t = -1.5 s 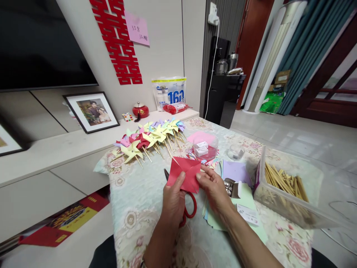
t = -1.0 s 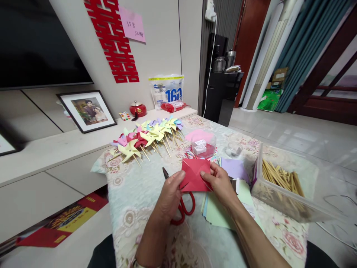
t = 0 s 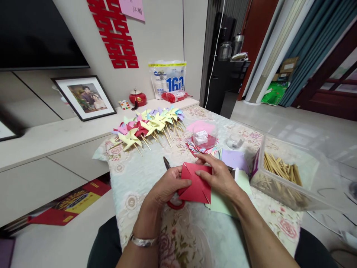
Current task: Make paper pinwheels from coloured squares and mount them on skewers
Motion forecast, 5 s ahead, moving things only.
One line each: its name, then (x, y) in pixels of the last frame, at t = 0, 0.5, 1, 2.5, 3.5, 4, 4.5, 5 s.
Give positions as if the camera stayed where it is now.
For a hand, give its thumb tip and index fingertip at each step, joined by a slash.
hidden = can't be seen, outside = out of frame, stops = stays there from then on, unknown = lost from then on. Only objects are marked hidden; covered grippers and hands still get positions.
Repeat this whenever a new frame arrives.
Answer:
red paper square for a pinwheel: (195, 183) (188, 165) (184, 163) (189, 163) (183, 162) (184, 159) (186, 160) (187, 161)
left hand: (195, 182)/(197, 172) (188, 166)/(187, 162) (186, 162)/(184, 157) (186, 159)/(191, 155) (187, 162)/(184, 159) (188, 163)/(185, 160) (188, 161)/(185, 158) (191, 163)/(188, 161)
right hand: (198, 171)/(195, 156) (201, 161)/(202, 149) (190, 168)/(194, 153) (190, 174)/(193, 149) (193, 170)/(187, 169) (189, 173)/(186, 176) (192, 172)/(191, 177) (194, 169)/(194, 174)

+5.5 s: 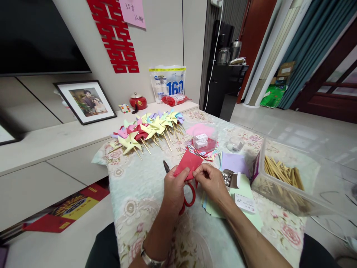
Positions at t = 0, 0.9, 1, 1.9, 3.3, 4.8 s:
red paper square for a pinwheel: (189, 165) (188, 165) (188, 165) (194, 180) (193, 173) (185, 172)
left hand: (192, 167)/(189, 167) (194, 168)/(189, 165) (194, 168)/(189, 165) (197, 178)/(192, 172) (196, 172)/(195, 166) (192, 171)/(191, 169)
right hand: (195, 173)/(196, 178) (196, 172)/(197, 178) (196, 172)/(197, 178) (197, 176)/(196, 157) (196, 170)/(196, 160) (193, 179)/(194, 183)

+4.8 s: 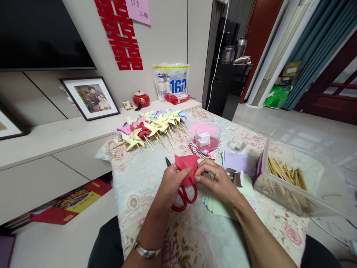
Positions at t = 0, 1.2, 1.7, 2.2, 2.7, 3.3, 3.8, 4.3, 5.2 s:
red paper square for a pinwheel: (187, 169) (189, 168) (190, 168) (199, 186) (199, 186) (200, 178) (199, 170) (197, 170) (187, 168)
left hand: (195, 168)/(193, 166) (196, 169)/(194, 167) (195, 170)/(195, 168) (202, 188)/(199, 191) (201, 190)/(200, 189) (198, 172)/(196, 177) (204, 172)/(200, 169) (199, 170)/(197, 169) (190, 167)/(188, 166)
right hand: (196, 176)/(197, 180) (200, 173)/(199, 176) (199, 170)/(201, 174) (203, 175)/(197, 161) (203, 189)/(193, 165) (203, 180)/(198, 155) (201, 170)/(204, 149) (200, 168)/(200, 153) (199, 173)/(196, 173)

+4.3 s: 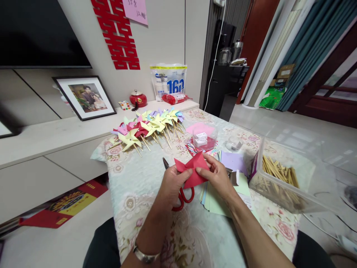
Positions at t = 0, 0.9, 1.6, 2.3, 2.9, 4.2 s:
red paper square for a pinwheel: (194, 170) (184, 168) (186, 171) (189, 173) (189, 174) (193, 183)
left hand: (196, 169)/(194, 168) (187, 167)/(185, 165) (191, 170)/(190, 169) (195, 174)/(193, 173) (195, 174)/(194, 174) (198, 186)/(197, 183)
right hand: (197, 167)/(196, 153) (196, 173)/(193, 172) (194, 174)/(195, 178) (196, 177)/(198, 180) (195, 177)/(197, 181) (200, 183)/(191, 161)

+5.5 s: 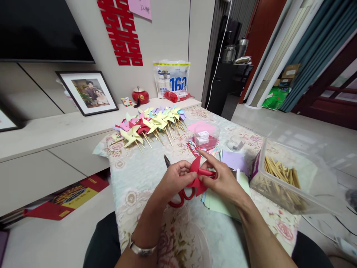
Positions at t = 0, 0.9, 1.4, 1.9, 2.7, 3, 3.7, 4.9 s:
red paper square for a pinwheel: (197, 175) (194, 170) (194, 170) (186, 166) (186, 169) (186, 170) stops
left hand: (198, 174)/(195, 172) (197, 168)/(197, 167) (197, 170)/(198, 166) (189, 165)/(189, 161) (192, 168)/(190, 166) (193, 169)/(192, 169) stops
right hand: (204, 177)/(195, 150) (197, 169)/(198, 149) (197, 168)/(197, 153) (198, 169)/(197, 162) (195, 174)/(194, 176) stops

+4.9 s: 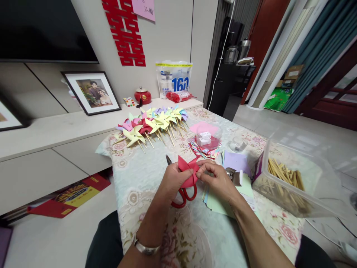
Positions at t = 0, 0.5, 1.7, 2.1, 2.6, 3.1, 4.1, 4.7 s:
red paper square for a pinwheel: (190, 171) (191, 172) (192, 167) (194, 167) (212, 172) (214, 177) (209, 174) (209, 175)
left hand: (196, 170)/(193, 171) (197, 171)/(195, 171) (197, 167)/(192, 167) (199, 167)/(193, 166) (217, 170)/(209, 174) (217, 176)/(212, 176) (218, 174)/(214, 171) (217, 174)/(212, 172)
right hand: (199, 174)/(199, 177) (200, 174)/(200, 178) (228, 180)/(230, 182) (231, 176)/(227, 179) (233, 178)/(228, 181) (232, 177)/(228, 181) (219, 175)/(217, 177) (219, 175)/(216, 177)

